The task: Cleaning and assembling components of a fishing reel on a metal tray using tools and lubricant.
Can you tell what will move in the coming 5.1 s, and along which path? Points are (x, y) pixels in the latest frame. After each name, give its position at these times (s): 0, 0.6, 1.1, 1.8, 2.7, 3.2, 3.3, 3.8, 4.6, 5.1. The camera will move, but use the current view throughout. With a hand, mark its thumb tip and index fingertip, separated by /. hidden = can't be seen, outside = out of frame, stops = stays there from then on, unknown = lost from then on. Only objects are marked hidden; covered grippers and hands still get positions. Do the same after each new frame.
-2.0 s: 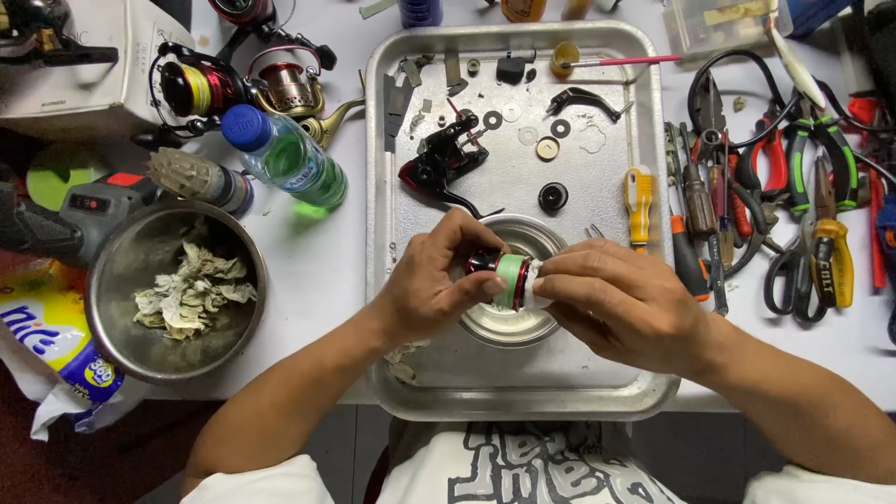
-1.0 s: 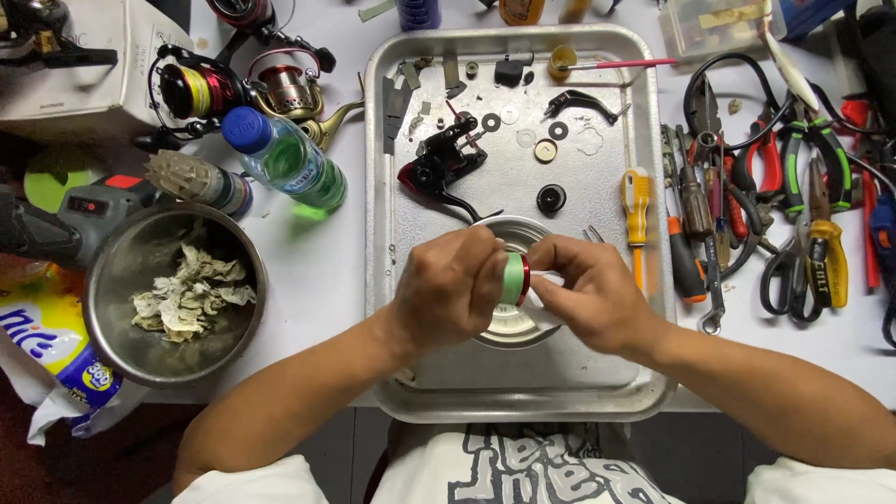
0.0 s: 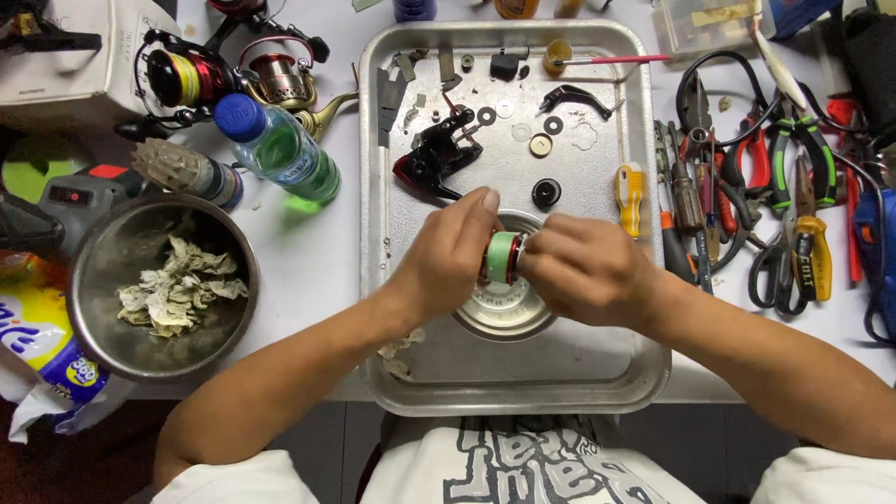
red and black reel spool with green line: (501, 258) (525, 260) (474, 263) (494, 267) (491, 269) (495, 285) (497, 269) (505, 264) (530, 241) (520, 264)
white cleaning tissue: (538, 278) (549, 281) (573, 229) (531, 293) (521, 299) (531, 270) (535, 277) (584, 224) (575, 227) (566, 242)
left hand: (493, 204)/(502, 242) (524, 259)/(497, 262) (446, 197)/(486, 229) (470, 223)/(497, 244) (482, 208)/(495, 242) (509, 227)/(508, 264) (491, 212)/(499, 248) (488, 247)/(495, 238) (532, 287)/(519, 211) (530, 313)/(520, 226)
right hand: (529, 269)/(523, 270) (523, 260)/(529, 266) (578, 219)/(572, 219) (522, 294)/(514, 267) (528, 291)/(507, 285) (548, 291)/(547, 285) (538, 282)/(527, 273) (588, 240)/(574, 205) (557, 271)/(558, 200) (589, 273)/(561, 202)

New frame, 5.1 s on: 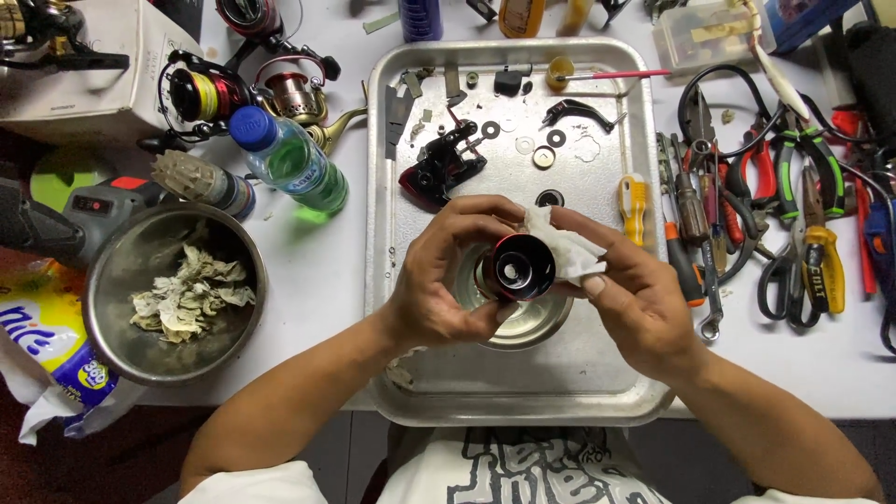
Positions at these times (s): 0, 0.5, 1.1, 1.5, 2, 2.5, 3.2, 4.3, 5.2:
red and black reel spool with green line: (517, 267) (510, 257) (519, 264) (524, 266) (512, 260) (518, 269) (494, 277) stops
white cleaning tissue: (564, 248) (558, 265) (542, 271) (546, 282) (539, 273) (543, 278) (513, 255) (525, 256) (528, 260)
left hand: (526, 316)/(517, 231) (530, 296)/(510, 229) (528, 289)/(522, 233) (552, 287)/(563, 266) (487, 244)/(535, 224) (541, 324)/(533, 215) (500, 233)/(518, 195) (501, 288)/(497, 215) (488, 282)/(490, 213)
right hand: (587, 278)/(559, 210) (572, 294)/(584, 273) (540, 280)/(548, 278) (550, 288)/(554, 300) (537, 288)/(545, 279) (531, 289)/(534, 281) (515, 299)/(501, 299) (501, 318)/(499, 252) (500, 321)/(491, 249)

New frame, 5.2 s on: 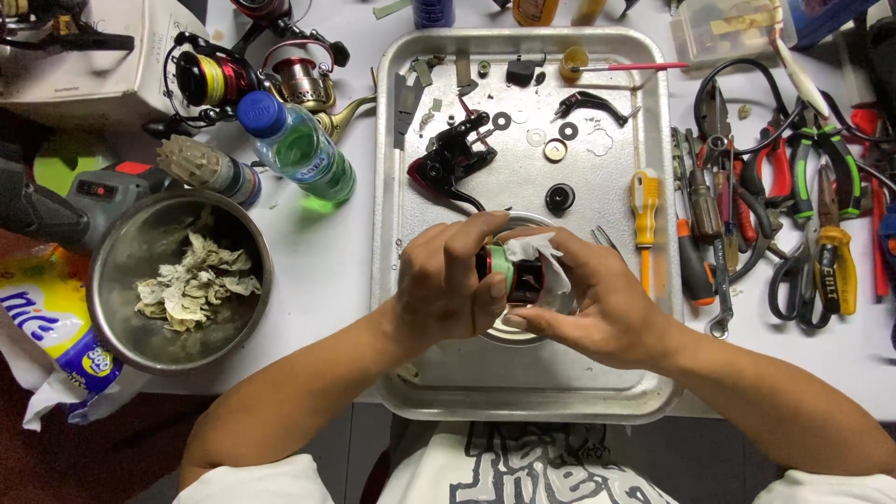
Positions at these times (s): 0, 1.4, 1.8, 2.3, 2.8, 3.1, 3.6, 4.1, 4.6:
red and black reel spool with green line: (511, 273) (502, 264) (499, 263) (488, 264) (481, 267) (488, 268) (497, 269) (495, 269) (476, 280)
white cleaning tissue: (540, 256) (524, 282) (533, 274) (602, 235) (541, 273) (528, 278) (530, 307) (601, 214) (620, 186)
left hand: (500, 278)/(503, 208) (472, 243)/(495, 195) (473, 252)/(491, 197) (466, 200)/(518, 192) (480, 201)/(535, 200) (492, 210)/(541, 206) (469, 223)/(504, 189) (494, 207)/(546, 217) (479, 213)/(510, 256)
right hand: (511, 317)/(503, 244) (527, 319)/(498, 263) (510, 297)/(504, 242) (589, 249)/(623, 213) (590, 268)/(553, 254) (557, 300)/(547, 270) (534, 316)/(521, 307) (624, 238)/(596, 212) (621, 208)/(630, 164)

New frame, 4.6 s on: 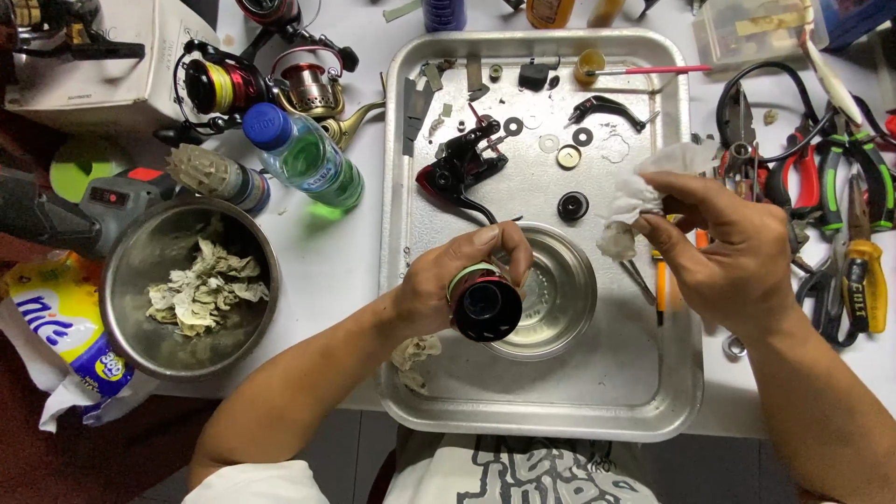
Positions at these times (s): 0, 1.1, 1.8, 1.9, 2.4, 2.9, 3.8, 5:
red and black reel spool with green line: (484, 301) (529, 300) (528, 293) (523, 285) (525, 258) (522, 293) (547, 330) (544, 351)
white cleaning tissue: (637, 203) (566, 291) (588, 307) (589, 306) (594, 300) (600, 294) (596, 336) (594, 355)
left hand: (489, 233)/(520, 276) (516, 252)/(542, 253) (496, 272)/(520, 233) (505, 276)/(514, 221) (490, 239)/(510, 184) (501, 223)/(559, 183) (537, 373)/(575, 277) (530, 379)/(584, 267)
right hand: (638, 225)/(648, 180) (548, 319)/(554, 300) (536, 280)/(543, 292) (530, 283)/(535, 289) (528, 261)/(536, 261) (596, 299)/(577, 262) (547, 380)/(551, 295) (550, 389)/(554, 312)

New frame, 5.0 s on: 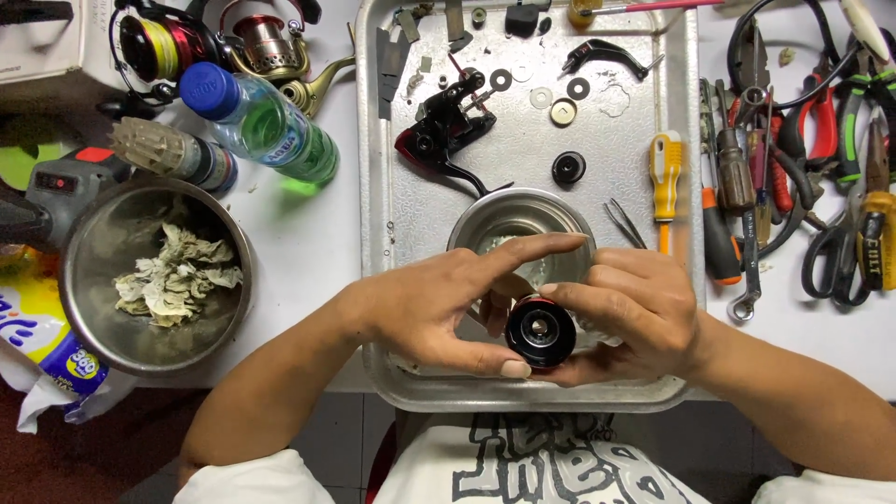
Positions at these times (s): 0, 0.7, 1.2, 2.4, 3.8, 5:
red and black reel spool with green line: (539, 332) (552, 288) (541, 262) (524, 263) (390, 179) (377, 231)
white cleaning tissue: (594, 335) (619, 297) (582, 247) (600, 237) (626, 209) (607, 208)
left hand: (523, 366)/(582, 238) (533, 327)/(572, 214) (545, 310)/(544, 233) (551, 301)/(526, 242) (360, 208)/(357, 122) (344, 223)/(366, 203)
right hand: (545, 371)/(549, 289) (558, 351)/(580, 255) (596, 257)/(602, 228) (601, 221)/(604, 190) (571, 230)/(571, 184) (578, 211)/(568, 201)

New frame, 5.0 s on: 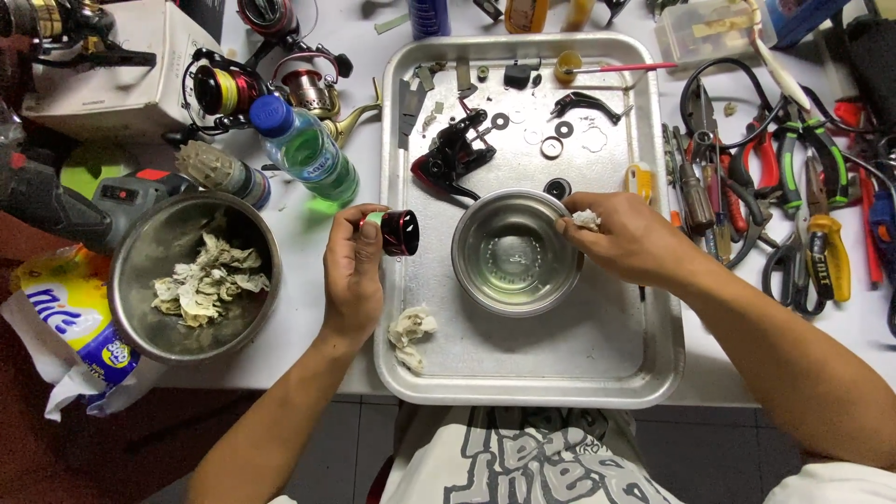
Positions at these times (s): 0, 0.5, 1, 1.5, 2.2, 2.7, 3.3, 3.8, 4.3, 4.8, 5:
red and black reel spool with green line: (392, 232) (389, 211) (455, 186) (512, 176) (509, 215) (520, 230) (509, 226) (509, 229) (517, 219) (526, 231) (529, 224)
white cleaning tissue: (585, 220) (765, 59) outside outside (601, 188) (582, 193) (535, 219) (537, 241) (544, 263) (550, 223) (552, 221)
small steel bowl: (517, 253) (662, 78) outside stops
left hand: (367, 222)/(384, 211) (364, 207)/(375, 188) (452, 187)/(444, 159) (504, 182)/(503, 147) (476, 185)/(517, 186) (526, 262)/(501, 207) (526, 246)/(497, 205) (521, 238)/(503, 218) (528, 251)/(506, 188) (508, 235)/(503, 194) (520, 238)/(509, 194)
right hand: (561, 221)/(553, 217) (726, 69)/(708, 79) outside/(795, 8) outside/(803, 21) (609, 192)/(592, 154) (576, 203)/(581, 191) (526, 261)/(525, 197) (527, 271)/(521, 223) (531, 248)/(522, 214) (533, 253)/(536, 208) (531, 253)/(540, 204)

